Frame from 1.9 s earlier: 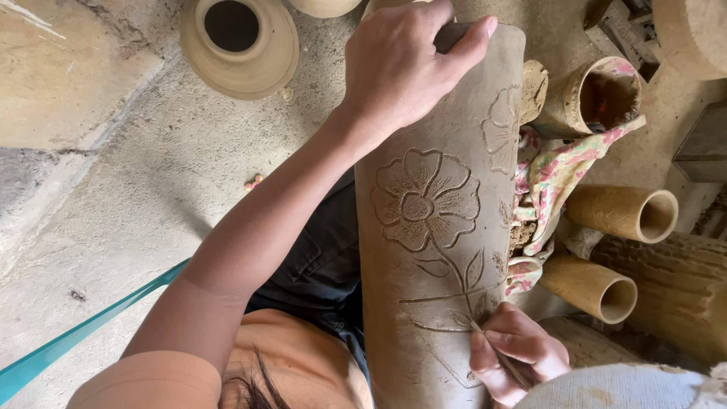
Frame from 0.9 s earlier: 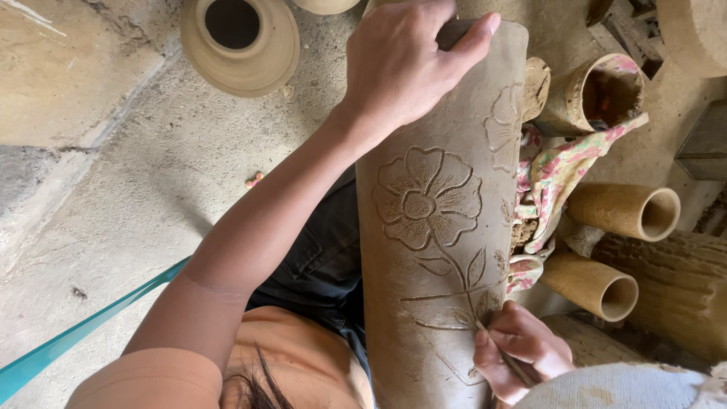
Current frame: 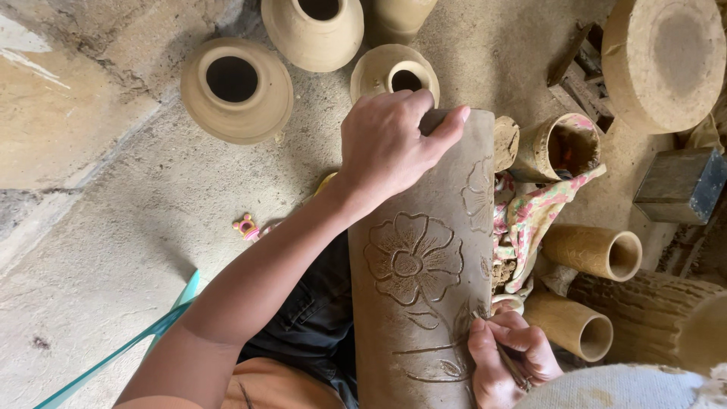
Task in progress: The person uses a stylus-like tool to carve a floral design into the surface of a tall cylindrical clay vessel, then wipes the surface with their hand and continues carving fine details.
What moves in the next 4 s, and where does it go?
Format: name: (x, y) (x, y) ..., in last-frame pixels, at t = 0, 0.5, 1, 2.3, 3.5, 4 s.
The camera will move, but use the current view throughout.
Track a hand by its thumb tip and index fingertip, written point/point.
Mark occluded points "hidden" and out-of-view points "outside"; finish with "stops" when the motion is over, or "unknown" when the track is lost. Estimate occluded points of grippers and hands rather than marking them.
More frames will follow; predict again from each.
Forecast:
thin metal carving stylus: (508, 357) (500, 370) (505, 354) (501, 356) (507, 360) (502, 353)
right hand: (477, 324)/(494, 339) (473, 339)/(494, 356) (474, 329)/(496, 337) (473, 326)/(493, 344) (482, 328)/(499, 345) (473, 323)/(493, 337)

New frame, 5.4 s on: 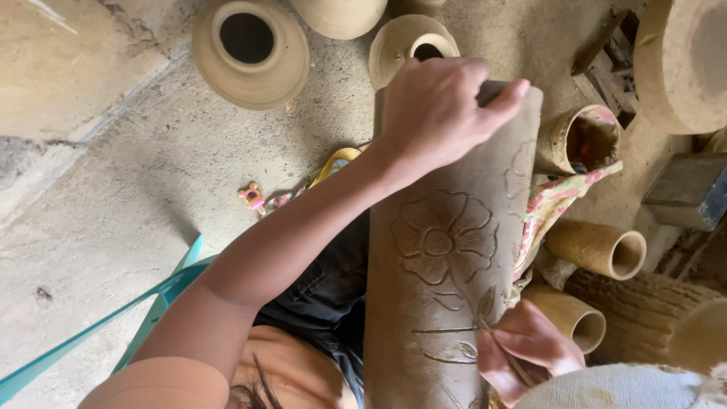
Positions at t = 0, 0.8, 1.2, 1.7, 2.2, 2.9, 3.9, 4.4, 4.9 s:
thin metal carving stylus: (510, 361) (495, 329) (506, 333) (517, 329) (498, 330) (504, 328) (512, 325) stops
left hand: (524, 85)/(474, 109) (538, 88)/(483, 115) (538, 89)/(485, 111) (533, 85)/(484, 106) (536, 87)/(486, 108) (538, 83)/(489, 102) (536, 80)/(487, 100) stops
right hand: (478, 335)/(506, 336) (458, 309)/(476, 308) (462, 314)/(488, 318) (477, 324)/(501, 316) (459, 302)/(475, 307) (465, 306)/(477, 308) (469, 310)/(490, 312) (472, 314)/(494, 313) (473, 298)/(490, 313)

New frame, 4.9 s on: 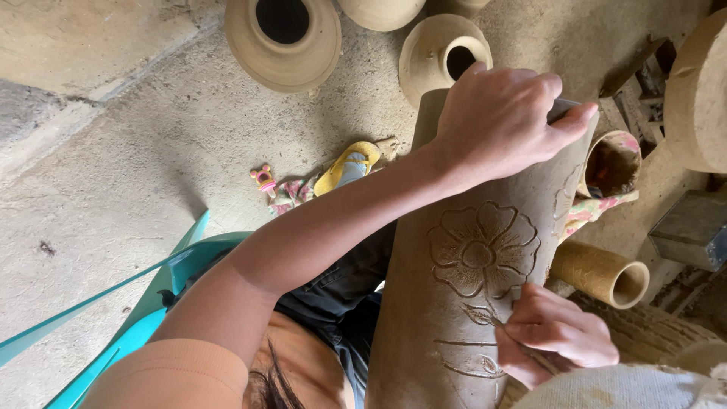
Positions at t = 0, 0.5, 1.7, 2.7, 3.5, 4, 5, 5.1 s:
tall cylindrical clay vessel with floral carving: (466, 270) (465, 271) (464, 271) (455, 285) (436, 269) (425, 251) (415, 259) (415, 263)
thin metal carving stylus: (534, 354) (521, 353) (531, 355) hidden hidden hidden (378, 358) (455, 307)
left hand: (591, 110)/(533, 120) (591, 113)/(530, 125) (593, 113)/(534, 121) (548, 103)/(525, 106) (474, 86)/(431, 110) (434, 76)/(400, 103) (442, 77)/(402, 101) (443, 75)/(403, 100)
right hand: (494, 320)/(511, 338) (480, 321)/(503, 327) (486, 326)/(515, 338) outside/(386, 404) (452, 371)/(455, 350) (393, 405)/(390, 378) (364, 368)/(365, 346) (422, 298)/(430, 262)

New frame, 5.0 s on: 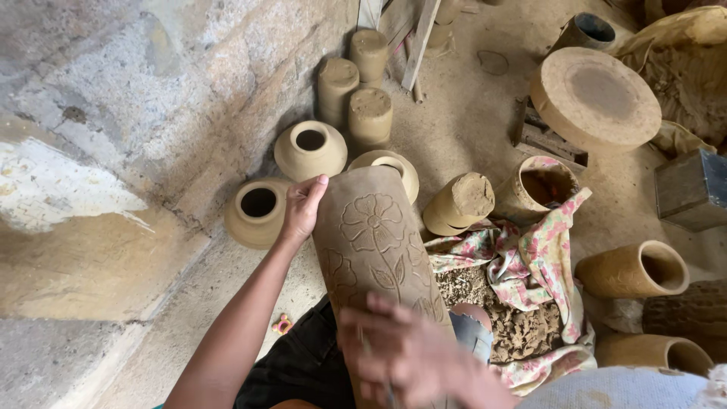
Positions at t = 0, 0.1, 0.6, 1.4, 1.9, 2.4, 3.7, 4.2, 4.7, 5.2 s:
tall cylindrical clay vessel with floral carving: (384, 290) (384, 292) (375, 296) (374, 306) (368, 308) (422, 298) (430, 290) (429, 286) stops
thin metal carving stylus: (377, 366) (390, 289) (426, 306) outside hidden hidden outside outside outside outside
left hand: (322, 177)/(313, 201) (321, 176)/(311, 200) (303, 187)/(299, 211) (292, 183)/(301, 201) (277, 193)/(290, 207) (420, 151)/(405, 169) (498, 184)/(487, 176) stops
right hand: (371, 380)/(361, 360) (366, 295)/(356, 269) (394, 306)/(381, 284) (496, 398)/(478, 371) (484, 399)/(472, 374) outside/(496, 399) (454, 384)/(464, 391) (453, 382)/(467, 390) (444, 383)/(456, 385) (424, 397)/(437, 405)

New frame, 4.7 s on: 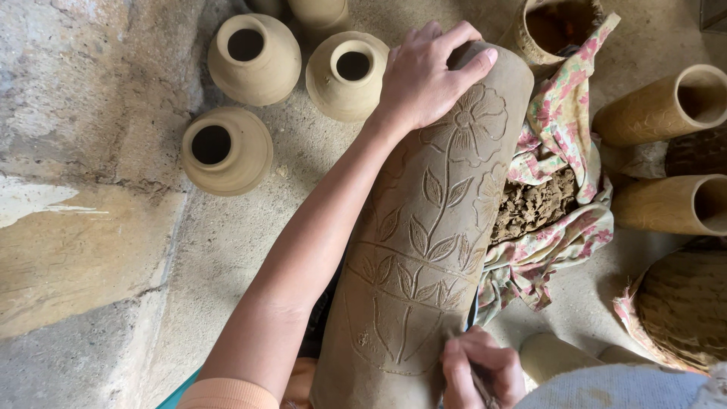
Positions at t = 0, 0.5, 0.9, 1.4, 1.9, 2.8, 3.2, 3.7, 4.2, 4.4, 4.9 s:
thin metal carving stylus: (477, 381) (481, 395) (495, 388) (489, 393) (498, 376) (508, 377) (520, 375) (515, 362) stops
right hand: (458, 344)/(473, 347) (437, 368)/(452, 377) (463, 359)/(473, 365) (461, 352)/(471, 365) (476, 340)/(486, 352) (476, 335)/(488, 348) (478, 343)/(488, 360) (482, 330)/(496, 343) stops

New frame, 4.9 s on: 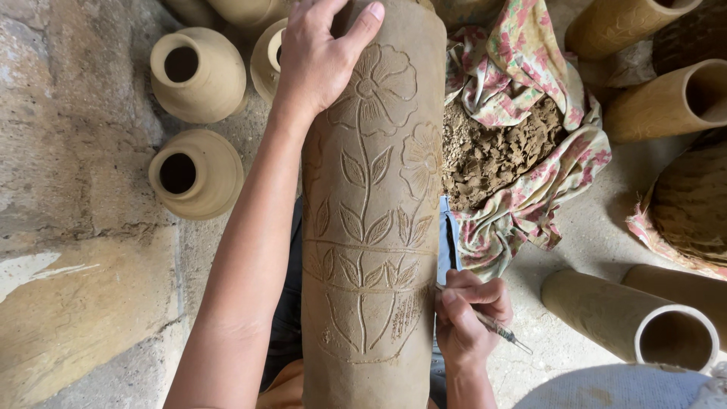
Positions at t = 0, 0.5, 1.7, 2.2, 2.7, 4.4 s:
thin metal carving stylus: (488, 322) (457, 359) (438, 377) (435, 382) (418, 395) (425, 397)
right hand: (452, 297)/(468, 307) (424, 325)/(440, 336) (420, 341)/(430, 356) (406, 355)/(421, 374) (389, 365)/(406, 380) (402, 366)/(419, 378)

